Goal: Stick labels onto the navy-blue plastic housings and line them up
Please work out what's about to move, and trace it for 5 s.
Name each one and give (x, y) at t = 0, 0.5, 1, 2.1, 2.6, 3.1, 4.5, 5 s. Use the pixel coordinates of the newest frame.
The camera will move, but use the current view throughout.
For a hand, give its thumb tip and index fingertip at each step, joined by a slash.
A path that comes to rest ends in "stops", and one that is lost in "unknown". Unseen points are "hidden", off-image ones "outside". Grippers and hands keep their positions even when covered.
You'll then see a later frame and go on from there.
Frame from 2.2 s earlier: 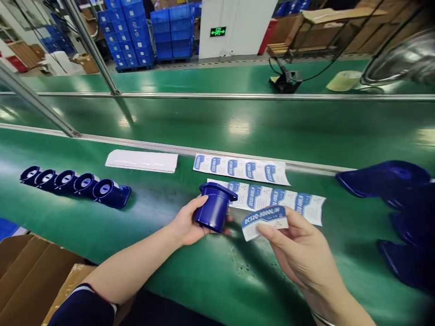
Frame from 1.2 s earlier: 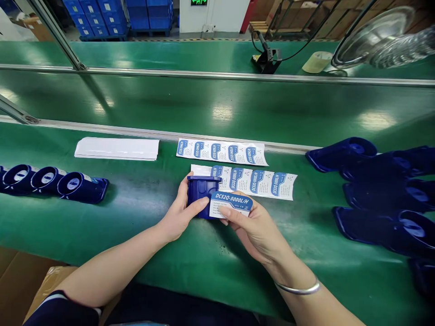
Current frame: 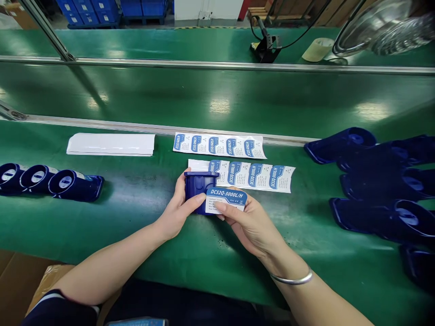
navy-blue plastic housing: (200, 192) (200, 191) (200, 191) (197, 194) (198, 188) (197, 185) (204, 202) (203, 206)
blue and white label: (226, 200) (226, 200) (225, 199) (220, 202) (221, 192) (212, 190) (216, 212) (209, 215)
left hand: (204, 192)/(194, 169) (211, 201)/(192, 167) (214, 205)/(192, 167) (204, 190)/(192, 170) (214, 207)/(189, 169) (202, 193)/(197, 176) (214, 221)/(210, 191) (207, 220)/(209, 185)
right hand: (215, 203)/(218, 198) (216, 203)/(220, 199) (217, 202)/(223, 200) (211, 204)/(215, 198) (225, 191)/(221, 189) (235, 193)/(235, 198) (238, 206)/(244, 226) (227, 196)/(229, 201)

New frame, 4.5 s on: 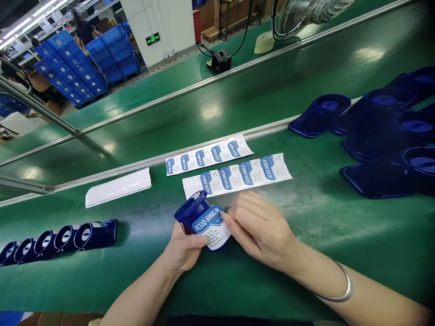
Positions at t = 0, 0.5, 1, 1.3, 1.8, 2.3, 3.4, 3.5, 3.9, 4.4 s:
navy-blue plastic housing: (200, 220) (200, 224) (211, 220) (216, 219) (217, 219) (205, 224) (205, 223) (205, 223) (209, 224) (205, 228)
blue and white label: (211, 227) (206, 232) (209, 222) (212, 221) (213, 222) (198, 230) (200, 228) (201, 226) (201, 225) (201, 233)
left hand: (210, 237)/(207, 207) (200, 239)/(204, 202) (196, 207)/(229, 220) (200, 208)/(224, 213) (224, 248)/(221, 211) (197, 208)/(203, 202) (201, 207)/(204, 201) (201, 207)/(206, 204) (218, 230)/(210, 206) (200, 215)/(207, 205)
right hand: (226, 217)/(236, 235) (216, 209)/(222, 214) unknown

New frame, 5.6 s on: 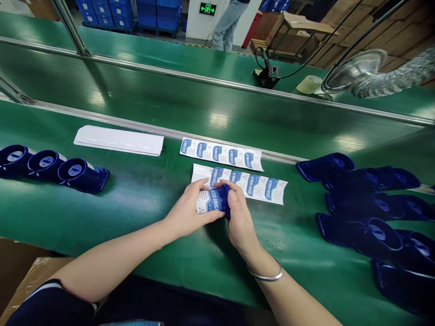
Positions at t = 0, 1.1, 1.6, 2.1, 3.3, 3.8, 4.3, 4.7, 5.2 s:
navy-blue plastic housing: (214, 200) (220, 209) (19, 221) outside hidden hidden hidden outside outside
blue and white label: (207, 201) (220, 204) (19, 220) hidden hidden hidden hidden hidden hidden
navy-blue plastic housing: (325, 167) (325, 167) (325, 167) (325, 167) (325, 167) (316, 158) (230, 182) (194, 181) (203, 194)
blue and white label: (220, 176) (220, 176) (220, 176) (220, 176) (372, 114) (389, 120) (289, 178) (240, 204) (241, 205)
left hand: (223, 218)/(209, 181) (224, 227)/(209, 182) (19, 222)/outside outside (203, 185)/(205, 164) (195, 179)/(203, 164) (219, 166)/(234, 176) (196, 171)/(204, 172) (211, 187)/(205, 174)
right hand: (229, 193)/(220, 183) (239, 190)/(221, 187) unknown

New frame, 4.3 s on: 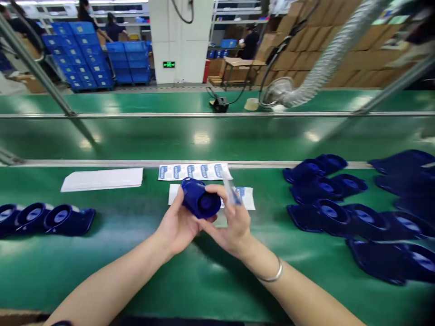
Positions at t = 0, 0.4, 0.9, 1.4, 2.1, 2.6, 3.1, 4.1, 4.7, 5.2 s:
navy-blue plastic housing: (200, 199) (172, 205) (183, 214) (184, 212) (189, 215) stops
blue and white label: (229, 187) (207, 217) (210, 218) (209, 224) (207, 220) stops
left hand: (184, 188)/(202, 193) (168, 196)/(179, 195) (184, 207)/(182, 196) (188, 212)/(181, 191) (188, 211)/(184, 194) (189, 213)/(184, 193) (189, 212)/(182, 193) (192, 218)/(183, 193) (197, 224)/(182, 192) (197, 224)/(181, 192)
right hand: (202, 213)/(225, 186) (210, 211)/(217, 209) (207, 211)/(212, 211) (201, 221)/(208, 220) (196, 222)/(203, 215) (196, 221)/(202, 214) (196, 221)/(201, 215) (198, 220)/(202, 214) stops

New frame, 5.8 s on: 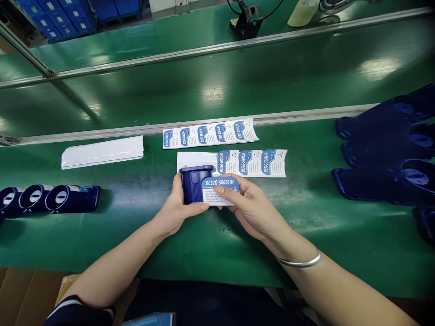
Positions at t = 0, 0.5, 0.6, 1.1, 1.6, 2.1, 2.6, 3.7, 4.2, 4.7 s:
navy-blue plastic housing: (196, 186) (198, 187) (196, 185) (192, 185) (197, 192) (196, 198) (205, 197) (215, 197) (210, 197) (209, 198)
blue and white label: (220, 191) (222, 194) (221, 191) (214, 194) (210, 199) (204, 207) (200, 202) (211, 198) (206, 200) (205, 200)
left hand: (210, 201)/(192, 166) (211, 199)/(191, 164) (210, 198)/(190, 165) (202, 192)/(188, 168) (201, 199)/(198, 180) (197, 208)/(202, 179) (191, 182)/(220, 195) (224, 220)/(205, 178) (199, 181)/(213, 182) (213, 198)/(211, 186)
right hand: (215, 185)/(214, 185) (219, 185)/(215, 182) (220, 183)/(218, 177) (222, 185)/(232, 197) (225, 187)/(235, 206) (217, 189)/(221, 199) (235, 175)/(221, 162) (229, 172)/(222, 165) (226, 181)/(220, 166) (228, 183)/(218, 170)

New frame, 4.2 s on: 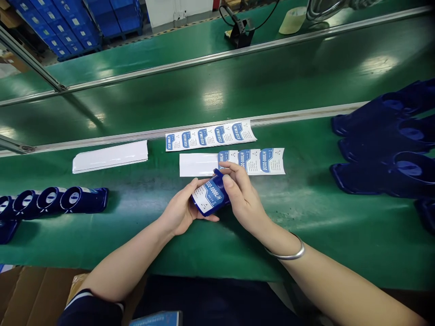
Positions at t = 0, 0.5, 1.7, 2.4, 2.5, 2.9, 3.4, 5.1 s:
navy-blue plastic housing: (212, 194) (211, 194) (208, 202) (205, 204) (206, 204) (212, 196) (201, 204) (131, 244)
blue and white label: (208, 197) (207, 196) (204, 206) (199, 209) (200, 209) (205, 199) (196, 211) hidden
left hand: (201, 179)/(214, 181) (214, 194)/(213, 184) (214, 198)/(213, 186) (204, 187)/(210, 187) (207, 191)/(211, 186) (222, 214)/(211, 179) (205, 189)/(207, 182) (139, 252)/(128, 227)
right hand: (226, 177)/(220, 165) (228, 179)/(219, 169) (225, 202)/(217, 175) (219, 212)/(221, 179) (220, 209)/(219, 178) (224, 196)/(220, 168) (214, 214)/(211, 183) unknown

